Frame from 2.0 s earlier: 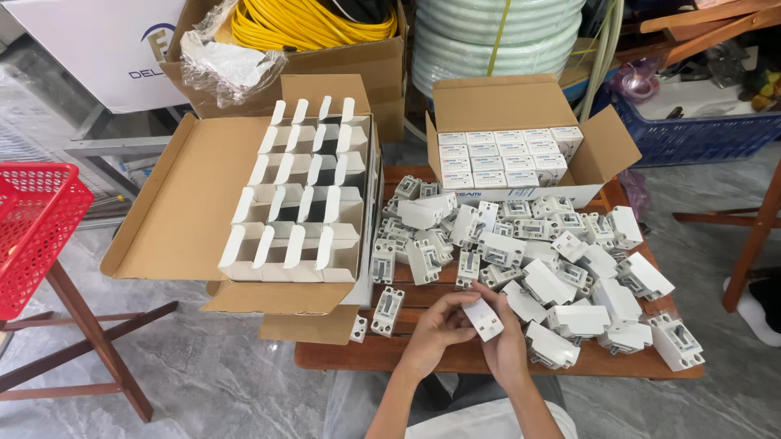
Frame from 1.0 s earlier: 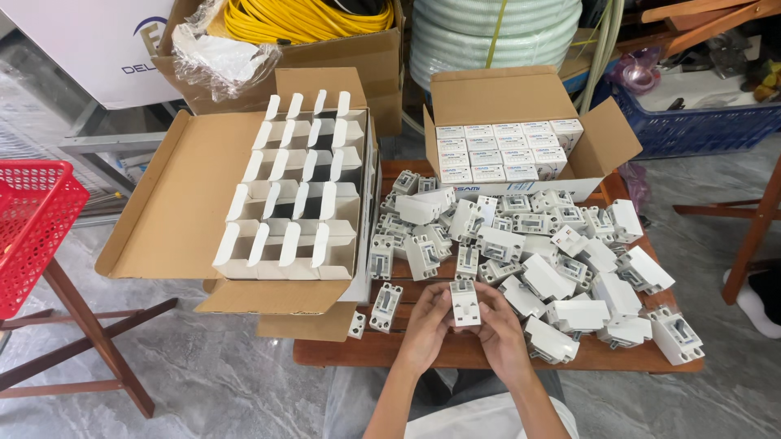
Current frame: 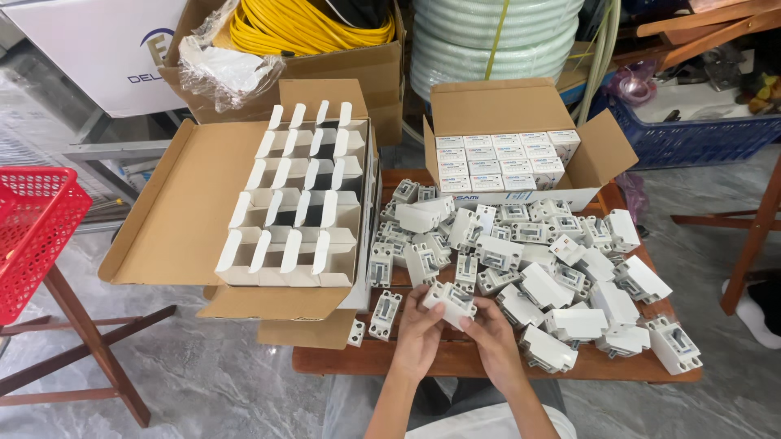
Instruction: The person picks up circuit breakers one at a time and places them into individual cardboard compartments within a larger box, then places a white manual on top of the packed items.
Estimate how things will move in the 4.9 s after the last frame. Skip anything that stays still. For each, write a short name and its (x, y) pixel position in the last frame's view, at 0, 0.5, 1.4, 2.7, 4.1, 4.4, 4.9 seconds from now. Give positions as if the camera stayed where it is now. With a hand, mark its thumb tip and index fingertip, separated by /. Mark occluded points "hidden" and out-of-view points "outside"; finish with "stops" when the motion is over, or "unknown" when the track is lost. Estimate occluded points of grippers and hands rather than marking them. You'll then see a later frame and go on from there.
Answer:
white circuit breaker: (450, 302) (456, 305) (460, 313) (456, 307) (495, 319) (493, 326) (480, 323)
small white product box: (336, 257) (336, 257) (336, 257) (329, 258) (448, 324) stops
left hand: (443, 307)/(427, 287) (438, 296)/(451, 291) (445, 301)/(453, 292) (316, 270)/(297, 272) (423, 309)/(426, 307) (445, 336)/(420, 298) (441, 338)/(444, 310)
right hand: (461, 319)/(464, 300) (444, 330)/(467, 304) (450, 323)/(458, 295) (450, 318)/(466, 291) (481, 336)/(505, 306) (481, 340)/(510, 314) (466, 341)/(499, 304)

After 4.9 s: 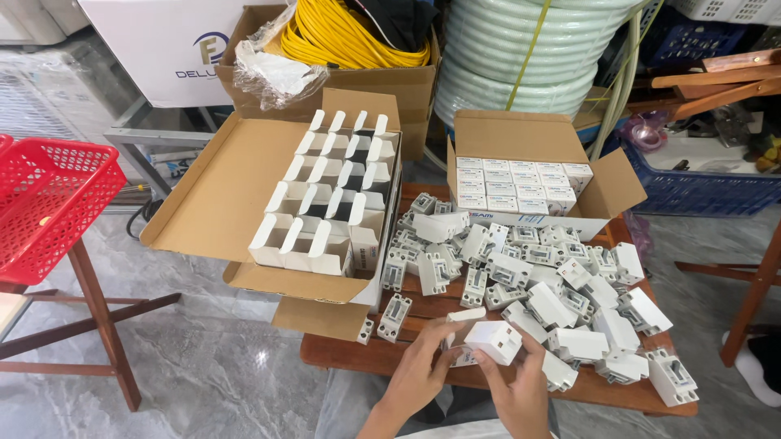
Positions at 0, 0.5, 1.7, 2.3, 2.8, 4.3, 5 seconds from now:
white circuit breaker: (494, 341) (475, 342) (460, 334) (461, 337) (457, 340) (456, 333) (457, 331)
small grey-white packet: hidden hidden hidden hidden hidden (583, 307) (506, 326)
left hand: (456, 351)/(462, 324) (453, 353)/(441, 338) (459, 354)/(454, 315) (457, 339)/(463, 316) (456, 340)/(459, 310) (453, 354)/(446, 323) (454, 353)/(446, 323)
right hand: (480, 357)/(514, 325) (484, 360)/(477, 330) (477, 358)/(473, 319) (466, 361)/(471, 322) (480, 356)/(496, 321) (572, 308)/(565, 314) (509, 326)/(500, 321)

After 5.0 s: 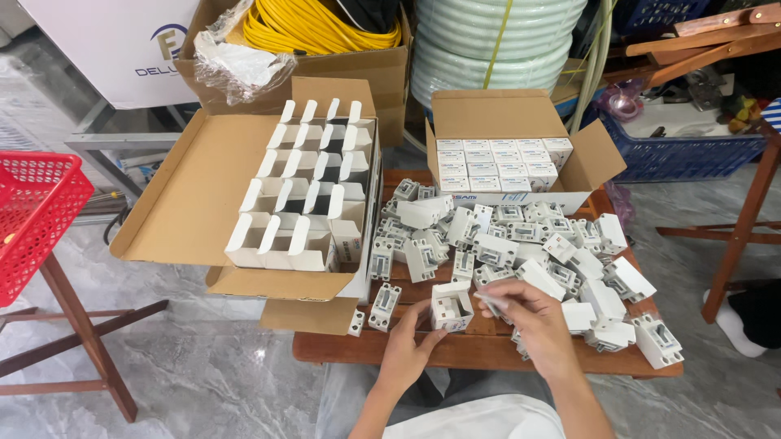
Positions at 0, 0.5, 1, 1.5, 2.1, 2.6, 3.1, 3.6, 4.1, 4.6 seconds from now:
small white product box: (451, 307) (449, 307) (449, 308) (451, 307) (447, 315) (448, 314) (448, 313) (449, 314) (454, 318) (591, 140)
small grey-white packet: (492, 300) (453, 302) hidden hidden hidden hidden hidden hidden hidden hidden
right hand: (494, 300)/(485, 296) (469, 319)/(453, 306) (472, 319)/(468, 317) (463, 332)/(455, 311) (462, 318)/(454, 310) (463, 319)/(455, 310) (460, 319)/(451, 310) (456, 329)/(451, 315) (439, 325)/(454, 297) (577, 138)/(600, 124)

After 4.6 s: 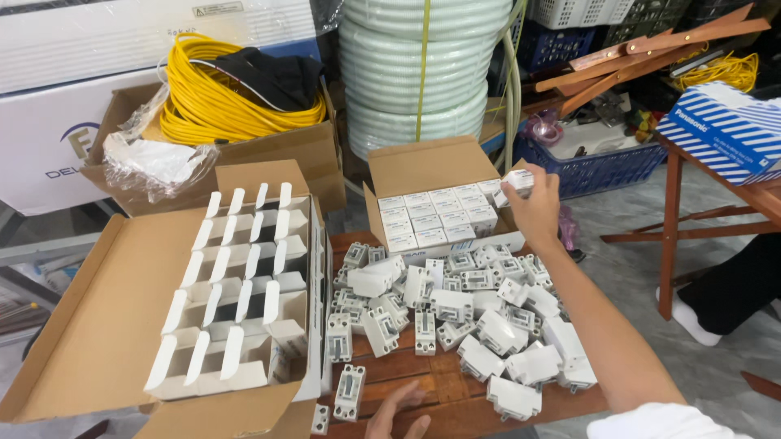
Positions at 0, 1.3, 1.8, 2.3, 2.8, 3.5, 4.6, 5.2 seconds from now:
small white product box: (517, 184) (500, 202) stops
white circuit breaker: (338, 341) (338, 341) (338, 341) (338, 341) (338, 341) (340, 334) (427, 364) (420, 375)
left hand: (428, 414)/(416, 381) (429, 415)/(431, 401) (420, 429)/(422, 399) (375, 420)/(363, 401) (369, 401)/(339, 386) (345, 349)/(341, 344) (432, 388)/(421, 362) (430, 400)/(405, 357)
right hand: (505, 183)/(523, 167) (486, 224)/(483, 210) (424, 364)/(415, 359) (420, 367)/(412, 363) (418, 371)/(409, 367) (417, 372)/(408, 367) (441, 354)/(430, 342) (435, 363)/(432, 359)

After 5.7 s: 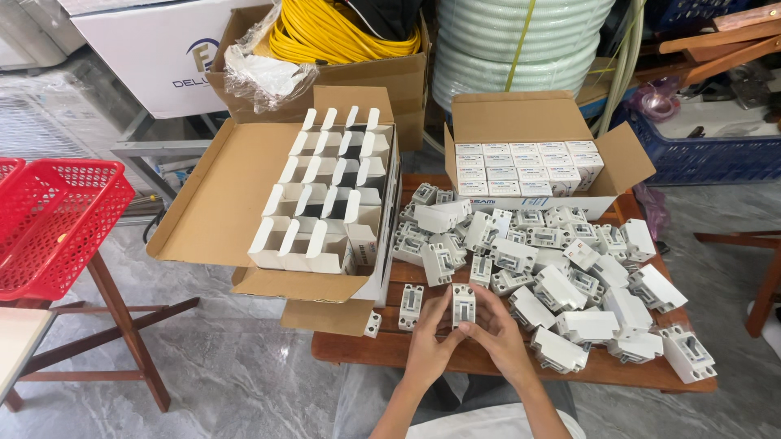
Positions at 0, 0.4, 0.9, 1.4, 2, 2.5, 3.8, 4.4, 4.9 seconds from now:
right hand: (461, 324)/(467, 284) (465, 318)/(470, 292) (467, 316)/(472, 292) (472, 314)/(475, 295) (479, 313)/(476, 284) (487, 309)/(481, 285) (469, 325)/(463, 300) stops

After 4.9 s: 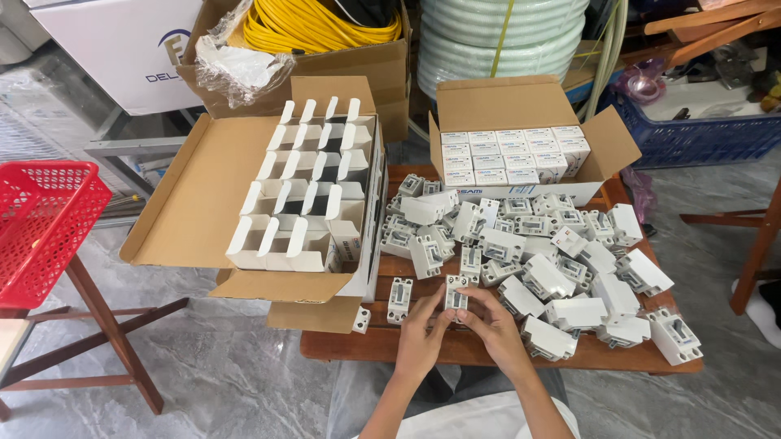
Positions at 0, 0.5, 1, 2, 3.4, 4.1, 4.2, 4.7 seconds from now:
left hand: (451, 311)/(447, 283) (450, 311)/(445, 285) (454, 322)/(434, 281) (456, 325)/(443, 286) (472, 343)/(453, 285) (454, 324)/(439, 279) stops
right hand: (459, 312)/(455, 291) (459, 311)/(454, 306) (466, 306)/(463, 275) (466, 311)/(463, 286) (481, 298)/(474, 284) (467, 307)/(465, 293) (469, 307)/(467, 290) (471, 306)/(468, 284)

